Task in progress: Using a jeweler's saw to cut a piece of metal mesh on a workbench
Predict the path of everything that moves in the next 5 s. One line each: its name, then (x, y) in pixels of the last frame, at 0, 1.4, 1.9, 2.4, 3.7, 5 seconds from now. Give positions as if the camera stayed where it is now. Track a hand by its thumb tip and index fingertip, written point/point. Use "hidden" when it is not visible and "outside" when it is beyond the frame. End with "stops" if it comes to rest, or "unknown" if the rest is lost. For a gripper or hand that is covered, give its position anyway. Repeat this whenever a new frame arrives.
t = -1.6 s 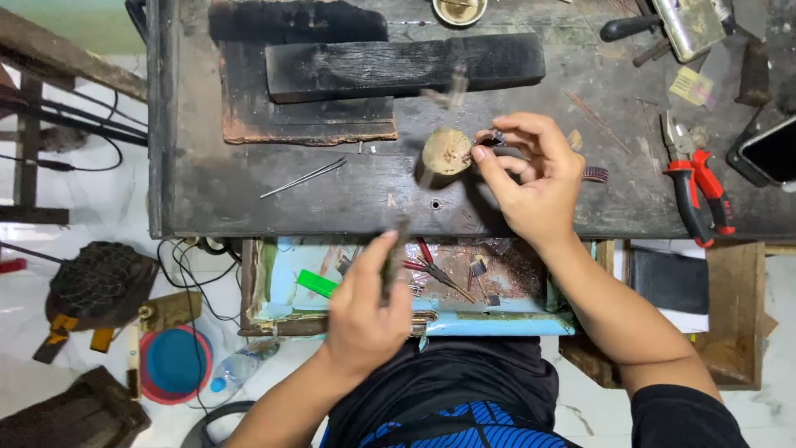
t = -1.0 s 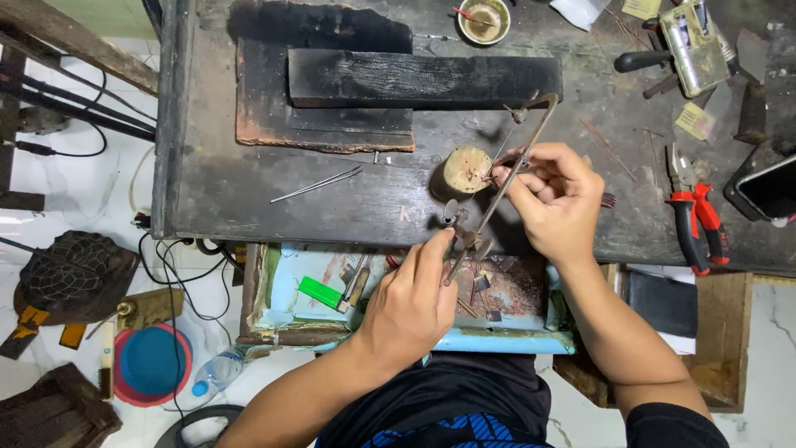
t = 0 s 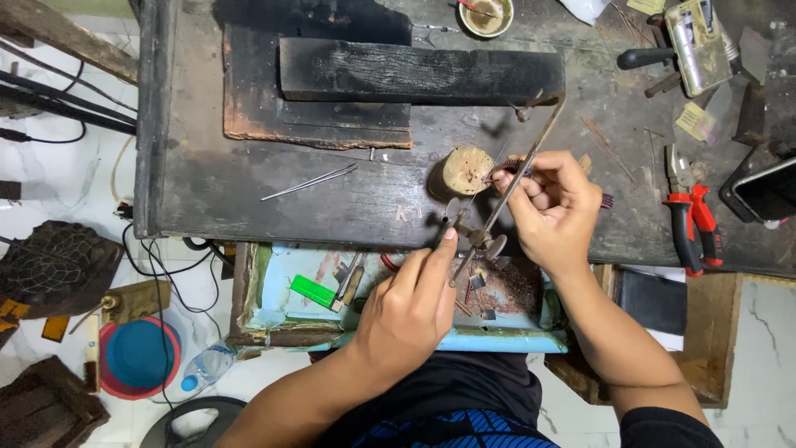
jeweler's saw: (504, 189) (487, 213) (501, 193) (483, 229) (487, 217) (492, 209)
left hand: (440, 277)/(453, 236) (434, 301)/(442, 258) (445, 271)/(451, 231) (428, 318)/(433, 271) (430, 303)/(439, 260) (431, 292)/(444, 252)

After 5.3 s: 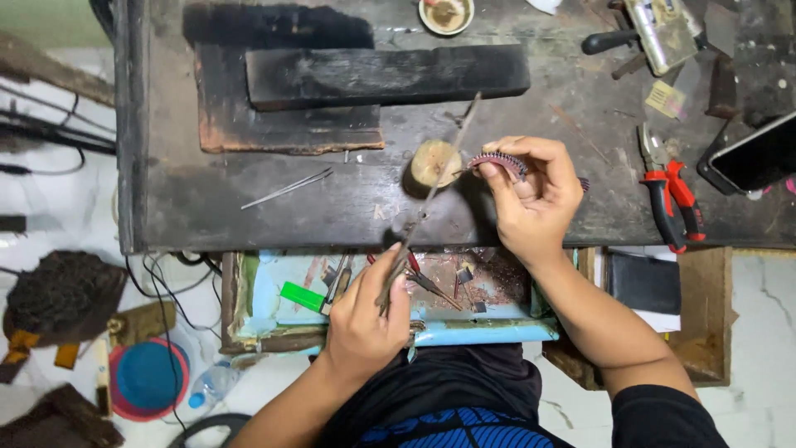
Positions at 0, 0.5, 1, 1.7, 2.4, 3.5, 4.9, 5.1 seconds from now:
jeweler's saw: (429, 199) (404, 196) (394, 197) (370, 185) (354, 183) (355, 181) (369, 179) (369, 183)
curved copper mesh strip: (498, 161) (545, 195) (558, 208) (583, 165) (759, 88) (501, 180) (522, 147) (527, 145)
left hand: (397, 280)/(393, 250) (404, 273)/(399, 252) (407, 272)/(400, 253) (401, 270)/(386, 243) (394, 269)/(375, 243) (396, 268)/(377, 243) (402, 271)/(387, 246) (401, 271)/(385, 246)
right hand: (486, 161)/(507, 154) (524, 193)/(562, 192) (536, 205)/(576, 202) (571, 156)/(595, 159) (753, 76)/(763, 91) (493, 181)/(508, 163) (505, 165)/(527, 140) (508, 162)/(540, 119)

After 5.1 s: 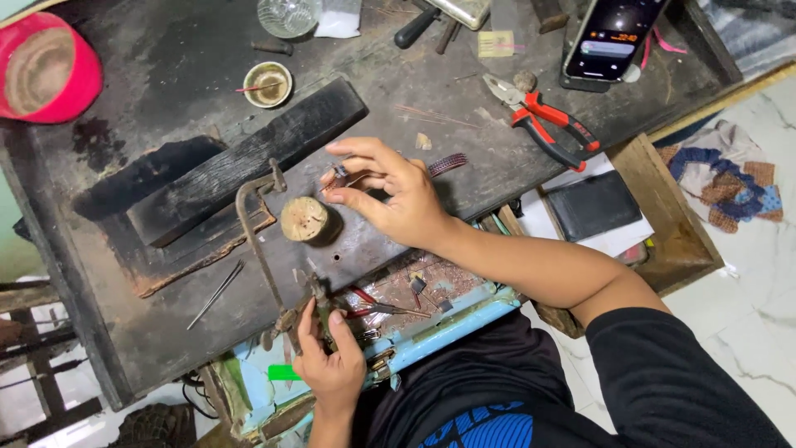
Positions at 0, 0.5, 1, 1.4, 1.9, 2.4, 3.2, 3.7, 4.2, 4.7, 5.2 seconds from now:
jeweler's saw: (267, 259) (287, 259) (290, 258) (291, 258) (290, 254) (292, 252) stops
curved copper mesh strip: (336, 175) (339, 199) (345, 197) (340, 203) (363, 345) (329, 308) (338, 259) (338, 258) (332, 191) (322, 182) (325, 209)
right hand: (330, 196)/(331, 151) (328, 212)/(336, 194) (336, 207)/(349, 185) (329, 216)/(344, 194) (366, 371)/(363, 351) (334, 329)/(337, 305) (331, 277)/(343, 257) (333, 271)/(341, 256) (328, 208)/(330, 149) (325, 202)/(312, 156) (316, 214)/(316, 208)

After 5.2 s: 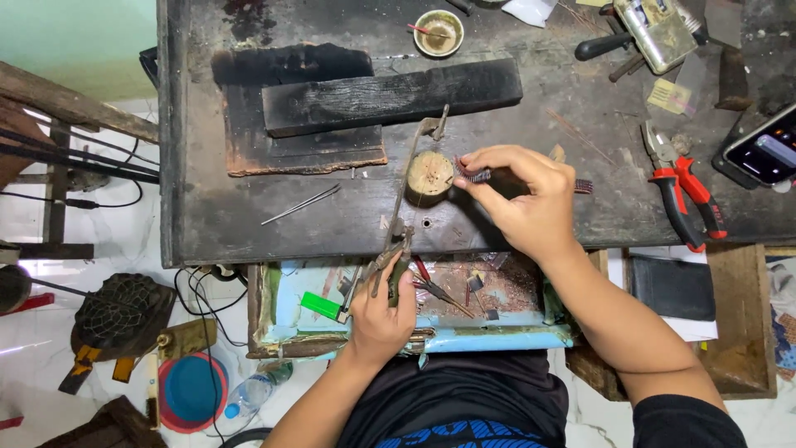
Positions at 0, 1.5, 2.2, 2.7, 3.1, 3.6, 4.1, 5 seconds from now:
jeweler's saw: (404, 202) (400, 201) (408, 203) (409, 202) (410, 201) (410, 201) (425, 204) (439, 206)
curved copper mesh strip: (473, 174) (468, 163) (463, 174) (465, 180) (467, 179) (466, 183) (463, 167) (472, 147)
right hand: (457, 175)/(469, 169) (472, 175)/(471, 152) (454, 201)/(483, 147) (451, 209)/(499, 137) (452, 210)/(502, 134) (453, 215)/(489, 140) (458, 191)/(470, 156) (471, 167)/(481, 126)

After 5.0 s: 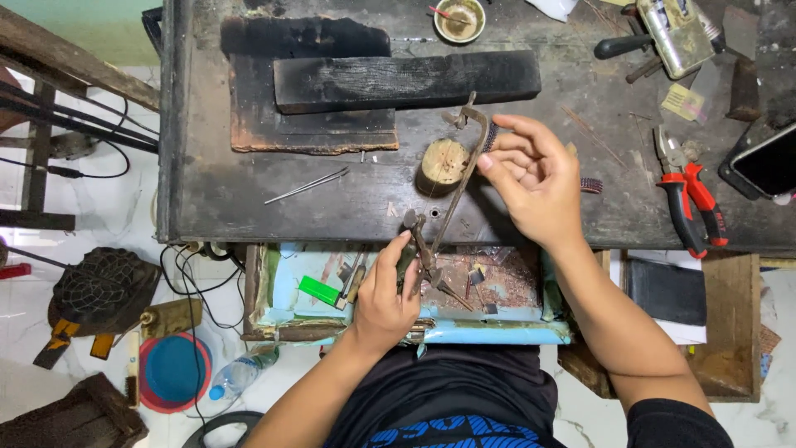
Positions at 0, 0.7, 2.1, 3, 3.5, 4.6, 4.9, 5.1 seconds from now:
jeweler's saw: (450, 197) (452, 198) (446, 194) (460, 194) (470, 191) (468, 192) (467, 197) (475, 197)
curved copper mesh strip: (489, 138) (486, 156) (462, 193) (447, 203) (459, 194) (462, 192) stops
left hand: (412, 261)/(409, 233) (412, 262)/(412, 234) (412, 261)/(413, 233) (421, 260)/(422, 229) (425, 257)/(429, 228) (425, 260)/(429, 231) stops
right hand: (486, 159)/(500, 118) (478, 169)/(504, 132) (459, 210)/(459, 200) (457, 189)/(468, 178) (473, 180)/(477, 172) (470, 175)/(475, 169) (474, 179)/(478, 171) (480, 186)/(484, 173)

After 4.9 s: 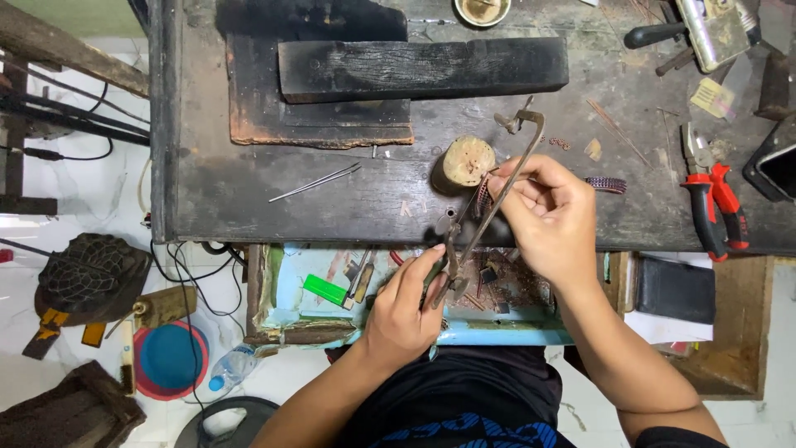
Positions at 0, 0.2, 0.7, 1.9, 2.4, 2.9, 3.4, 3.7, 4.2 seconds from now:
jeweler's saw: (491, 203) (502, 204) (511, 192) (495, 202) (490, 203) (490, 206) (498, 192) (500, 190) (484, 214)
curved copper mesh strip: (483, 195) (489, 198) (495, 186) (487, 188) stops
left hand: (442, 271)/(448, 243) (447, 276)/(453, 246) (451, 269)/(457, 240) (441, 286)/(446, 249) (431, 292)/(439, 250) (425, 296)/(435, 253) (435, 285)/(440, 243) (435, 279)/(442, 238) (420, 309)/(428, 263)
right hand: (495, 181)/(501, 172) (503, 190)/(508, 176) (513, 176)/(514, 163) (496, 172)/(497, 174) (500, 176)/(505, 179) (498, 175)/(500, 175) stops

